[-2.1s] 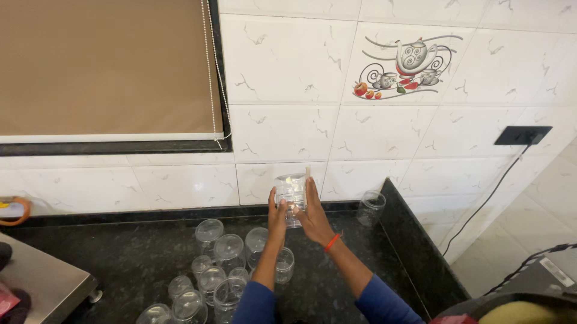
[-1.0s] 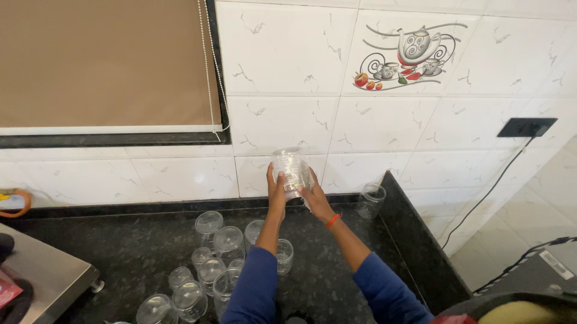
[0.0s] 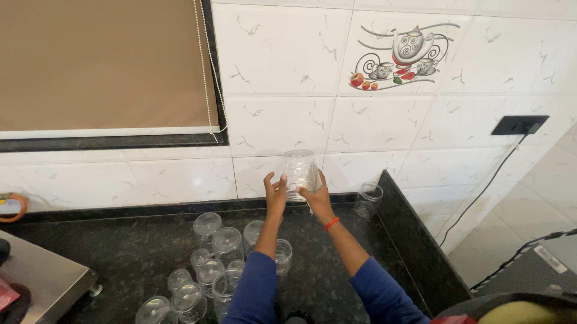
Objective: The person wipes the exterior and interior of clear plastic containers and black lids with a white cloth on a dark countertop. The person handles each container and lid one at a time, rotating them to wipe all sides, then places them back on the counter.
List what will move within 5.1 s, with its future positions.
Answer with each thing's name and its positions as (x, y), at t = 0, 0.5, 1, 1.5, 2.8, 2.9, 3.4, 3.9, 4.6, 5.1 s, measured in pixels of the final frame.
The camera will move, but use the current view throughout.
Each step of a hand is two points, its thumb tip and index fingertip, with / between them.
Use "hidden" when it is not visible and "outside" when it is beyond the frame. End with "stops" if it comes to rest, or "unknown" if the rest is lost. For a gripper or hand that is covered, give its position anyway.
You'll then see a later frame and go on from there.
clear plastic container: (300, 175) (287, 176) (284, 172) (284, 173) (285, 177) (281, 174) (288, 186) (292, 235) (301, 289) (306, 307)
white cloth: (315, 179) (297, 172) (300, 172) (296, 156) (300, 179) (297, 181) (304, 168) (308, 245) (319, 291) (323, 309)
left hand: (284, 176)/(273, 173) (284, 176)/(275, 169) (279, 174)/(269, 167) (283, 176)/(272, 167) (273, 178)/(268, 172) (271, 177)/(264, 172) (287, 190)/(276, 177) (278, 244)/(272, 228) (299, 300)/(288, 284) (304, 317)/(294, 291)
right hand: (297, 188)/(311, 166) (278, 205)/(294, 174) (287, 189)/(299, 165) (279, 181)/(298, 154) (288, 188)/(297, 168) (282, 196)/(298, 170) (283, 195)/(306, 167) (311, 234)/(300, 222) (315, 320)/(319, 282) outside/(323, 300)

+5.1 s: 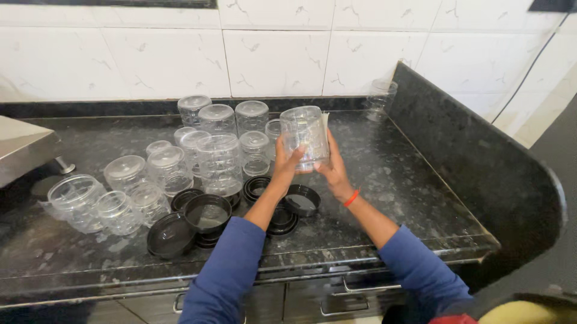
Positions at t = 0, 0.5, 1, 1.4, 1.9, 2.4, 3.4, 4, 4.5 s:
clear plastic container: (304, 139) (307, 150) (300, 143) (285, 139) (308, 123) (304, 129) (289, 140) (282, 138) (282, 131)
white cloth: (325, 131) (330, 138) (316, 137) (288, 147) (314, 134) (311, 143) (305, 131) (289, 136) (295, 137)
left hand: (302, 149)/(290, 134) (303, 161)/(291, 135) (297, 152)/(287, 136) (277, 149)/(286, 137) (294, 134)/(315, 130) (292, 139)/(306, 136) (289, 155)/(279, 133) (294, 154)/(275, 135) (293, 149)/(271, 125)
right hand: (315, 163)/(324, 128) (331, 147)/(322, 137) (311, 153)/(318, 128) (275, 190)/(281, 151) outside/(230, 309) unknown

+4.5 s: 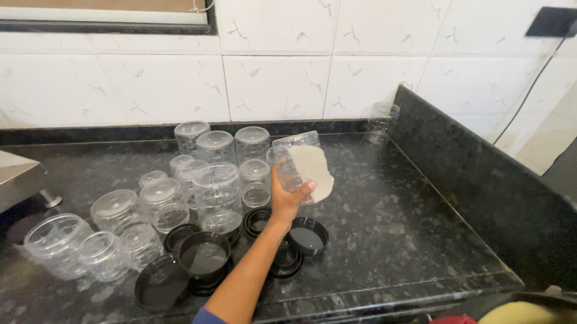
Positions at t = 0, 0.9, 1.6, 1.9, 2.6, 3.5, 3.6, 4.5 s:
clear plastic container: (299, 166) (312, 172) (303, 173) (302, 169) (290, 167) (298, 175) stops
white cloth: (314, 172) (325, 181) (313, 158) (308, 172) (304, 170) (312, 153) (319, 149) (324, 156)
left hand: (312, 185)/(287, 159) (323, 193)/(294, 160) (302, 175)/(283, 164) (289, 168)/(280, 160) (284, 170)/(269, 159) (296, 178)/(283, 165) (295, 178)/(284, 168) (303, 187)/(293, 170)
right hand: (328, 267)/(344, 229) (338, 270)/(338, 246) (305, 206)/(315, 162) (300, 219)/(303, 176) (281, 230)/(301, 175) (290, 203)/(309, 157) (297, 192)/(318, 150) (300, 200)/(325, 158)

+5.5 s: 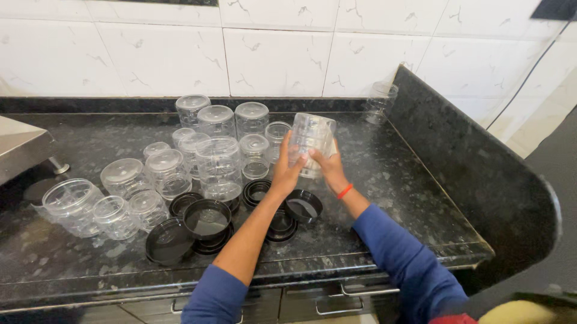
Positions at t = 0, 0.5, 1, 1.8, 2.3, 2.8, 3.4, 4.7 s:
clear plastic container: (311, 144) (310, 137) (312, 139) (293, 128) (301, 137) (306, 146) (300, 141) (281, 132)
white cloth: (330, 148) (324, 125) (328, 126) (304, 142) (326, 138) (329, 122) (307, 132) (301, 136)
left hand: (308, 158)/(289, 133) (415, 291)/(470, 296) (419, 294)/(446, 267) (298, 144)/(274, 127) (309, 156)/(286, 132) (305, 149)/(290, 133) (295, 144)/(280, 129) (271, 135)/(268, 126)
right hand: (312, 150)/(320, 130) (303, 145)/(323, 120) (310, 142)/(324, 122) (305, 157)/(305, 135) (327, 138)/(325, 125) (323, 141)/(329, 119) (302, 155)/(302, 129) (303, 149)/(304, 131)

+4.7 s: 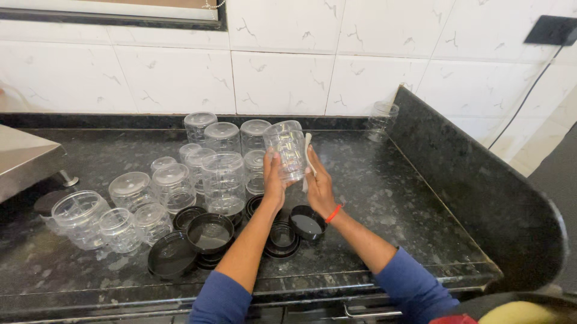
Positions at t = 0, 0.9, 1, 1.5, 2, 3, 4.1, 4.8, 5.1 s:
clear plastic container: (288, 151) (304, 162) (298, 157) (304, 159) (301, 163) (294, 155) (289, 156) (305, 167) (296, 160)
white cloth: (307, 155) (323, 138) (310, 147) (320, 142) (309, 140) (311, 153) (304, 149) (323, 141) (313, 153)
left hand: (278, 154)/(275, 145) (282, 151)/(300, 153) (274, 148)/(294, 150) (286, 156)/(299, 152) (291, 156)/(290, 154) (285, 154)/(283, 151) (284, 157)/(279, 152) (303, 167)/(294, 152) (290, 160)/(282, 149)
right hand: (309, 168)/(310, 150) (326, 155)/(324, 135) (317, 166)/(312, 145) (326, 158)/(322, 142) (313, 164)/(308, 144) (318, 176)/(314, 157) (311, 177)/(306, 161) (313, 171)/(328, 138) (304, 182)/(318, 146)

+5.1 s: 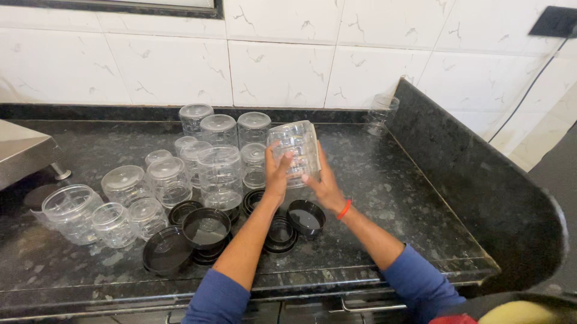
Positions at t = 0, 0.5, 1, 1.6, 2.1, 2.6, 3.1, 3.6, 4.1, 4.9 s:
clear plastic container: (294, 154) (290, 154) (302, 163) (307, 163) (304, 163) (283, 144) (295, 155) (301, 156) (299, 158) (294, 152)
white cloth: (312, 148) (298, 148) (322, 136) (318, 148) (325, 140) (293, 155) (312, 152) (315, 171) (318, 151) (306, 159)
left hand: (288, 154)/(280, 143) (285, 152)/(274, 143) (303, 160)/(289, 147) (282, 153)/(301, 148) (300, 157)/(291, 143) (269, 148)/(265, 142) (272, 148)/(286, 141) (284, 154)/(282, 146) (292, 156)/(280, 143) (274, 150)/(280, 145)
right hand: (302, 177)/(317, 140) (283, 198)/(294, 153) (302, 174)/(324, 137) (313, 172)/(319, 140) (300, 178)/(327, 136) (277, 203)/(280, 161) (316, 167)/(315, 140) (310, 166)/(307, 153) (308, 166)/(319, 139) (286, 199)/(284, 169)

